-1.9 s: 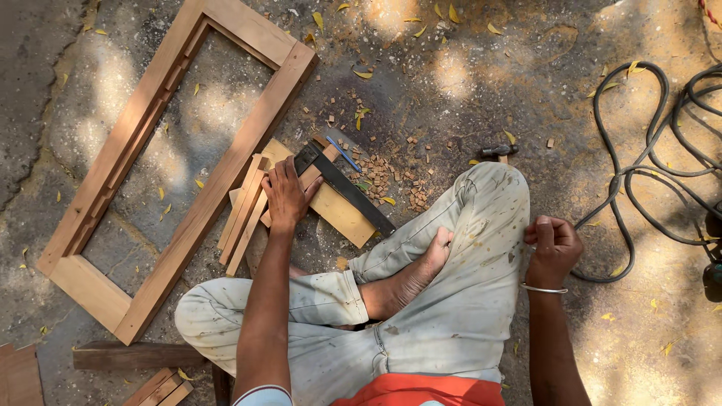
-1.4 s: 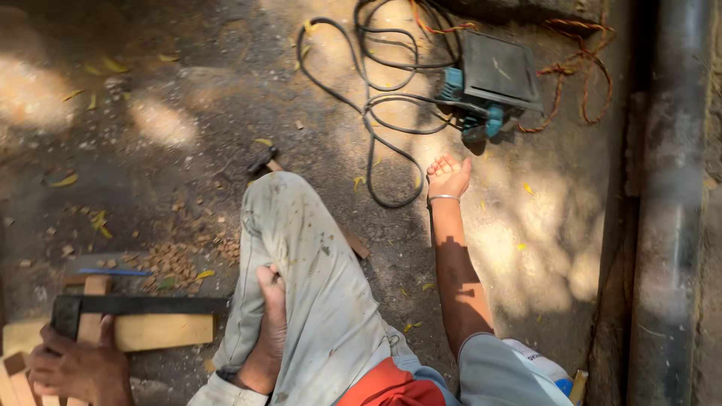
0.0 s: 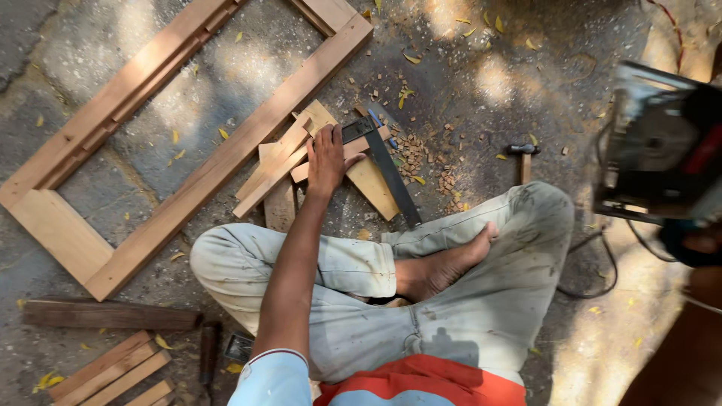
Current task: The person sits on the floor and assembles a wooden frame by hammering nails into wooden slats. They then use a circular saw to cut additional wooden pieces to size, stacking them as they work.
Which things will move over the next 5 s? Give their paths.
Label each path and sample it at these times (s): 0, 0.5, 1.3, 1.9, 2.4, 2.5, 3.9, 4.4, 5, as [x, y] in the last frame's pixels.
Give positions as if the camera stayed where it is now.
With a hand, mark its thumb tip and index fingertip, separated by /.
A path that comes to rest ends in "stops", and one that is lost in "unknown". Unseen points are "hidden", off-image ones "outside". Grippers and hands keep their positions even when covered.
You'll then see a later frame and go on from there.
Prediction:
teal circular saw: [668, 158] [454, 135] [440, 147] [437, 141] [436, 137] [436, 136] [432, 132] [433, 131] [430, 126]
right hand: outside [468, 161]/[469, 164] [444, 178]/[453, 181] [440, 173]/[448, 171] [440, 169]/[446, 158] [440, 169]/[445, 157] [438, 164]/[446, 160] [439, 160]/[447, 159] [435, 156]/[443, 158]

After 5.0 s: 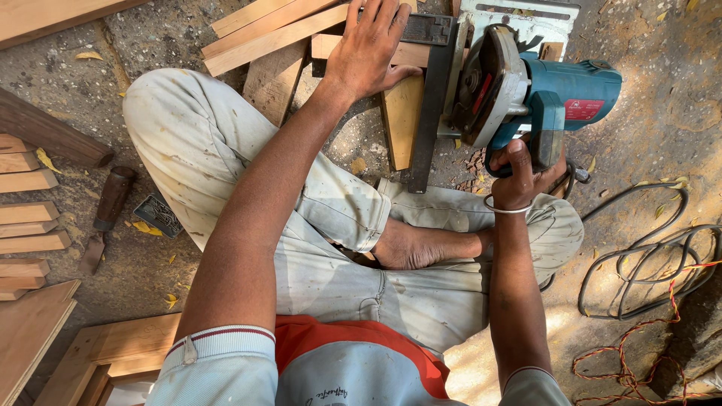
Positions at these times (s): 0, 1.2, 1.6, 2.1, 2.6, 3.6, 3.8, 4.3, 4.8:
teal circular saw: [535, 88] [601, 9] [648, 93] [660, 91] [672, 104] stops
black metal try square: [434, 85] [433, 87] [424, 86] [426, 73] [440, 76] [547, 71] [529, 66] [461, 54] [417, 64]
short wooden slat: [391, 52] [396, 56] [391, 45] [391, 37] [393, 31] [410, 81] [401, 73] [401, 59] [382, 48]
left hand: [420, 71]/[403, 4] [417, 77]/[401, 9] [409, 69]/[399, 1] [410, 62]/outside [422, 46]/[387, 12] [417, 81]/[410, 28] [410, 98]/[416, 59] [407, 84]/outside [410, 62]/outside
right hand: [517, 138]/[519, 141] [603, 53]/[594, 58] [676, 156]/[649, 144] [691, 149]/[678, 150] [652, 160]/[618, 160] [510, 117]/[511, 130] [497, 114]/[499, 132] [434, 111]/[443, 126] [411, 110]/[426, 119]

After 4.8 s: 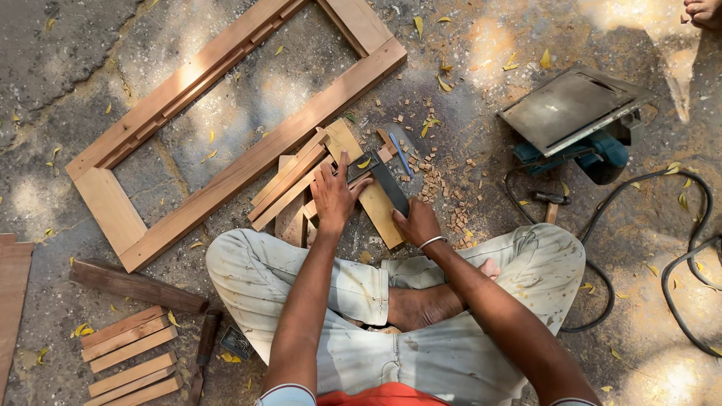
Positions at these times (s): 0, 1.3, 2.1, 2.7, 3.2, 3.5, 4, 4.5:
teal circular saw: [575, 126] [576, 128] [466, 159] [432, 188] [416, 183] [412, 181] stops
black metal try square: [385, 180] [383, 191] [391, 192] [397, 191] [393, 191] stops
right hand: [393, 210]/[410, 212] [639, 169]/[588, 157] [496, 189]/[496, 183] [462, 232]/[466, 227] [448, 224]/[454, 220] [449, 219]/[453, 215] [448, 214]/[450, 211] [450, 211]/[451, 208]

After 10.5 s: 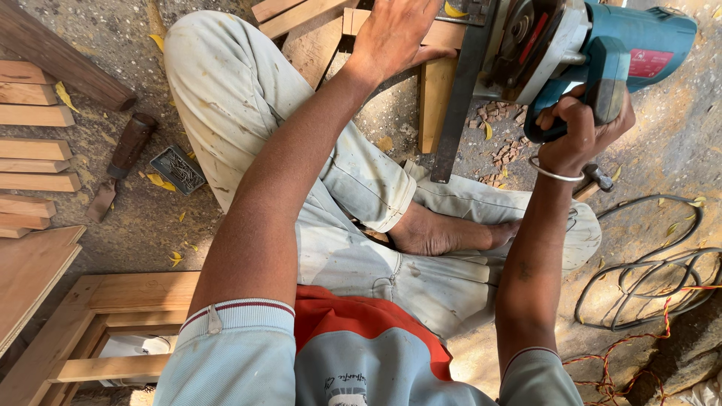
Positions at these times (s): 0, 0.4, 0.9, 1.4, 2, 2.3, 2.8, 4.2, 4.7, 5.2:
teal circular saw: [589, 47] [637, 13] [692, 82] [700, 97] [703, 106] stops
black metal try square: [466, 70] [463, 71] [452, 69] [461, 65] [473, 59] [501, 56] [577, 69] [569, 69] stops
short wooden slat: [429, 32] [429, 35] [429, 28] [432, 27] [438, 28] [432, 29] [451, 24] [99, 2] [185, 12] [185, 12]
short wooden slat: [307, 12] [307, 12] [307, 12] [307, 12] [307, 12] [307, 12] [307, 12] [307, 12] [307, 12] outside
left hand: [451, 51]/outside [449, 58]/outside [445, 54]/outside [452, 48]/outside [459, 49]/outside [463, 50]/outside [467, 45]/outside outside outside outside
right hand: [576, 103]/[576, 105] [640, 57]/[630, 62] [712, 160]/[691, 158] outside/[705, 142] [441, 121]/[475, 112] [475, 107]/[486, 119] [531, 95]/[525, 111] [446, 180]/[455, 172] [490, 136]/[497, 135] [485, 131]/[486, 134]

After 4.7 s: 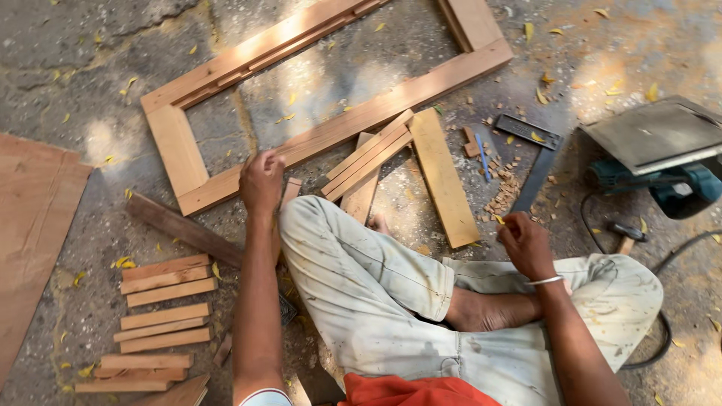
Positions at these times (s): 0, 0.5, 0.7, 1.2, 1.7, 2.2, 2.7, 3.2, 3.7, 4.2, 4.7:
teal circular saw: [660, 156] [660, 156] [660, 156] [660, 156] [660, 156] [660, 156] [660, 156] [660, 156] [658, 169] [612, 166] [525, 200]
black metal try square: [540, 169] [540, 169] [540, 169] [540, 169] [535, 171] [484, 170] [444, 180] [444, 191] stops
short wooden slat: [370, 167] [376, 156] [377, 156] [409, 184] [413, 178] [411, 173] [411, 182] stops
left hand: [283, 159]/[275, 153] [385, 168]/[363, 134] [388, 171]/[362, 129] [415, 196]/[409, 174] [427, 182]/[412, 161] [404, 153]/[400, 137] [432, 194]/[413, 150] [434, 189]/[398, 166] [430, 197]/[411, 157] [434, 194]/[402, 165] [439, 193]/[407, 162]
right hand: [500, 227]/[506, 225] [494, 225]/[499, 227] [490, 226]/[494, 228] [497, 226]/[502, 230] [509, 196]/[534, 198] [472, 207]/[486, 213] [441, 213]/[458, 209] [569, 194]/[557, 206] outside/[686, 191] [636, 193]/[636, 187] [530, 245]/[536, 251]

